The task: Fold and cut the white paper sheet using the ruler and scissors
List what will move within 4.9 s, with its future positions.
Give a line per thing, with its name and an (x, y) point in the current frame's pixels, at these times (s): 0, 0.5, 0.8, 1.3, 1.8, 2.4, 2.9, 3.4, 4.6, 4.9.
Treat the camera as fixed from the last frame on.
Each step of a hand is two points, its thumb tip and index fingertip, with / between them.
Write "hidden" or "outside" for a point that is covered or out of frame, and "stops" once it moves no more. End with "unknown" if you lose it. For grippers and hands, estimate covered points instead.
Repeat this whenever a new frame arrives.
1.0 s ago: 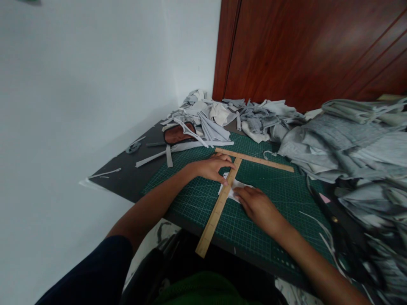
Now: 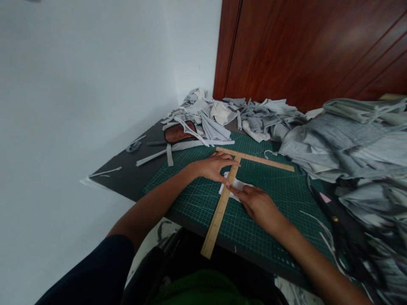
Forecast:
pink tailor's chalk: hidden hidden hidden hidden (251, 188) (248, 172) (232, 150) (231, 150) (233, 155) (236, 167)
left hand: (229, 185)/(238, 169) (227, 184)/(236, 172) (226, 184)/(237, 172) (234, 177)/(240, 173) (253, 200)/(245, 186) (251, 171)/(246, 173) (236, 150)/(231, 153) (234, 149)/(230, 153) (236, 155)/(232, 157) (239, 168)/(235, 169)
right hand: (241, 198)/(227, 186) (243, 198)/(226, 185) (243, 198)/(226, 186) (238, 198)/(230, 179) (262, 178)/(247, 172) (264, 186)/(255, 172) (230, 173)/(228, 177) (232, 181)/(235, 182) (229, 189)/(224, 182) (229, 189)/(227, 187)

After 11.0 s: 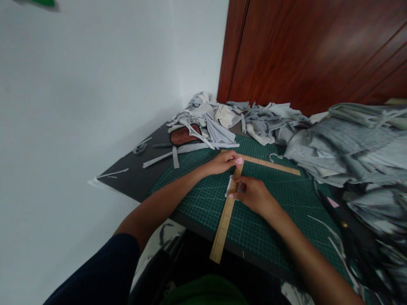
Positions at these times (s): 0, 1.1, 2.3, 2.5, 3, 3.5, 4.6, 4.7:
pink tailor's chalk: (239, 161) (235, 155) (230, 174) (231, 176) (231, 175) hidden hidden hidden
left hand: (240, 161)/(237, 162) (238, 155)/(234, 156) (228, 171)/(233, 175) (227, 174)/(233, 180) (227, 173)/(233, 180) (231, 172)/(234, 179) (228, 174)/(230, 183) (228, 175)/(230, 183)
right hand: (232, 195)/(234, 187) (231, 193)/(232, 188) (235, 190)/(233, 189) stops

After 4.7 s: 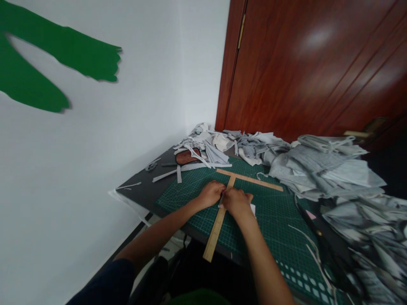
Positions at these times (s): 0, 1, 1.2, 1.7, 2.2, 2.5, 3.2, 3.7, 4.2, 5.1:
wooden ruler: (220, 217) (221, 215) (222, 215) (221, 216) (206, 215) (205, 216) (221, 216) stops
pink tailor's chalk: hidden (216, 207) (219, 195) hidden hidden hidden hidden (221, 200) (217, 204) (230, 179)
left hand: (222, 189)/(224, 196) (219, 201)/(218, 210) (220, 191)/(220, 200) (223, 189)/(223, 196) (224, 188)/(225, 196) (224, 189)/(224, 197) (225, 189)/(224, 197) (224, 197)/(221, 205) (216, 199)/(220, 202) (232, 175)/(232, 178)
right hand: (227, 199)/(225, 197) (226, 203)/(227, 199) (225, 204)/(227, 199) (226, 199)/(225, 196) (224, 202)/(225, 197) (225, 201)/(225, 198) (225, 203)/(226, 198) (225, 198)/(227, 199) (225, 203)/(228, 200) (238, 183)/(231, 190)

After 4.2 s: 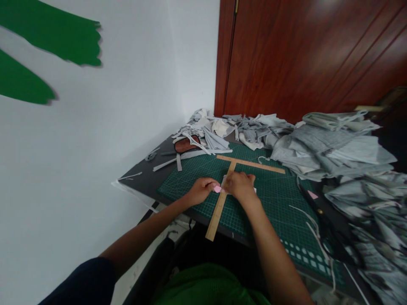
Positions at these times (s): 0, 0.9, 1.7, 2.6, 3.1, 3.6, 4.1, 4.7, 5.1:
wooden ruler: (222, 199) (221, 198) (222, 198) (219, 194) (227, 186) (238, 186) (231, 187) stops
pink tailor's chalk: (217, 189) (230, 165) (226, 162) (226, 169) (225, 166) (224, 163) stops
white paper pattern piece: (254, 191) (254, 191) (254, 191) (254, 191) (254, 191) (245, 194) (239, 195) stops
left hand: (216, 184)/(220, 188) (231, 160)/(231, 163) (227, 158)/(227, 161) (232, 170)/(232, 172) (232, 172)/(229, 176) (243, 190)/(243, 182) (248, 236)/(249, 205) (250, 237)/(241, 203) (250, 238)/(242, 202)
right hand: (225, 188)/(228, 185) (238, 168)/(230, 175) (239, 179)/(226, 173) (236, 181)/(228, 178) (248, 180)/(243, 182) (251, 192)/(254, 195) (251, 193)/(252, 193) (249, 202)/(250, 191) (253, 205)/(249, 191)

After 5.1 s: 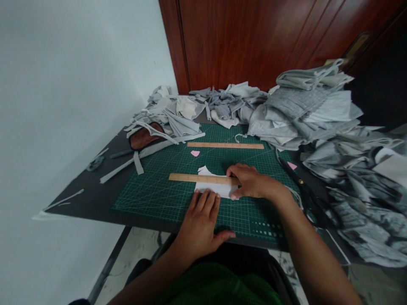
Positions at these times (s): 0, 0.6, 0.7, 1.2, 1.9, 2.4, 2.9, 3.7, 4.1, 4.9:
left hand: (236, 237)/(222, 197) (235, 235)/(220, 197) (235, 235)/(220, 198) (236, 238)/(218, 200) (236, 239)/(217, 199) (236, 239)/(218, 199) (239, 239)/(220, 196) (244, 234)/(219, 193) (234, 199)/(227, 180) (232, 200)/(227, 183)

